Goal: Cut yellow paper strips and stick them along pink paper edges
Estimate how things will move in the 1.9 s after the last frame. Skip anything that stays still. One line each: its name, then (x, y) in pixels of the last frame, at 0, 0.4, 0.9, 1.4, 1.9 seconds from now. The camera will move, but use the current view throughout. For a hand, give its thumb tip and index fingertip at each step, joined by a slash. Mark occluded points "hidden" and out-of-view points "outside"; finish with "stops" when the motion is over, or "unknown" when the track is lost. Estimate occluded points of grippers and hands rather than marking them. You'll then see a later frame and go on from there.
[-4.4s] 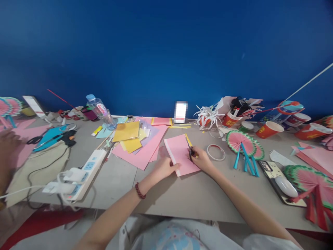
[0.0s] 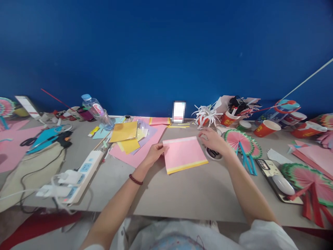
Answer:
left hand: (169, 147)/(170, 149) (171, 149)/(171, 153) (171, 151)/(171, 156) stops
right hand: (201, 137)/(198, 138) (172, 147)/(168, 147) (172, 149)/(167, 149) stops

